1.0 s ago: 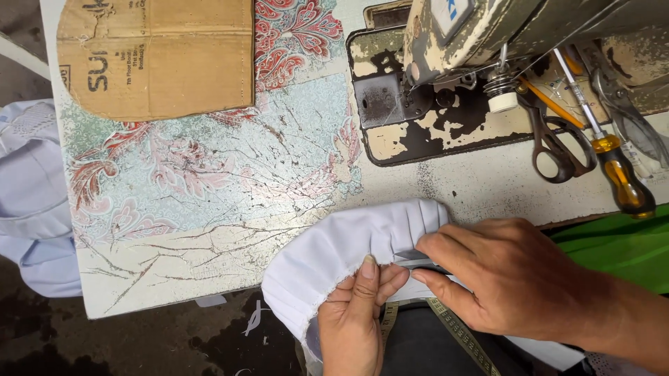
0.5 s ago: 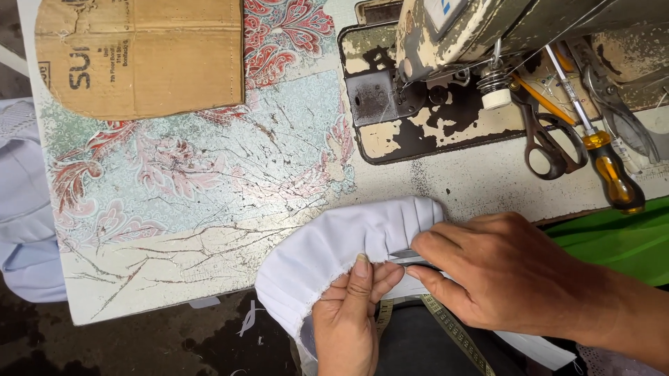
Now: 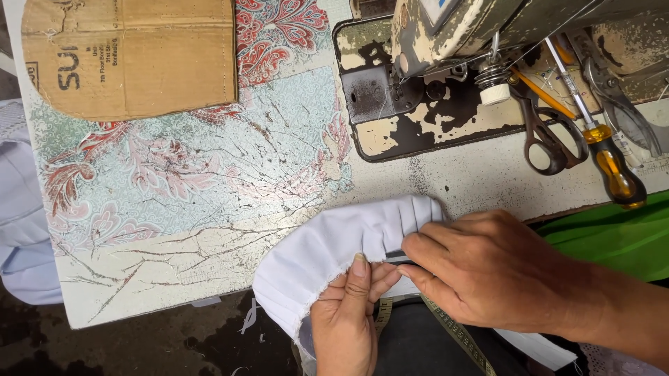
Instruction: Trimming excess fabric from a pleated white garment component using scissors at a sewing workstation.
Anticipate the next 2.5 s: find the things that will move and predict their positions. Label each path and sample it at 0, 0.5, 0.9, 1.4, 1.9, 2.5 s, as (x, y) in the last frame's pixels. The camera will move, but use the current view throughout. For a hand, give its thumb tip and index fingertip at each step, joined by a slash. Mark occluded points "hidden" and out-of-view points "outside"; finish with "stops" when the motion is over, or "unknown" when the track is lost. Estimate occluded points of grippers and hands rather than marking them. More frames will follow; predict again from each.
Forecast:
pleated white garment piece: (334, 240) (333, 240) (328, 229) (331, 228) (338, 228) (387, 250)
small black thread snips: (403, 257) (400, 259) (405, 268) (397, 267) (409, 266) (417, 223)
left hand: (360, 262)/(380, 263) (357, 262)/(377, 263) (343, 254)/(365, 252) (351, 243)/(374, 250) (363, 262)/(383, 259) (356, 240)/(367, 216)
right hand: (401, 267)/(427, 265) (398, 269)/(426, 265) (402, 236)/(397, 235) (395, 238)/(388, 232) (406, 232)/(397, 230) (399, 221)/(399, 212)

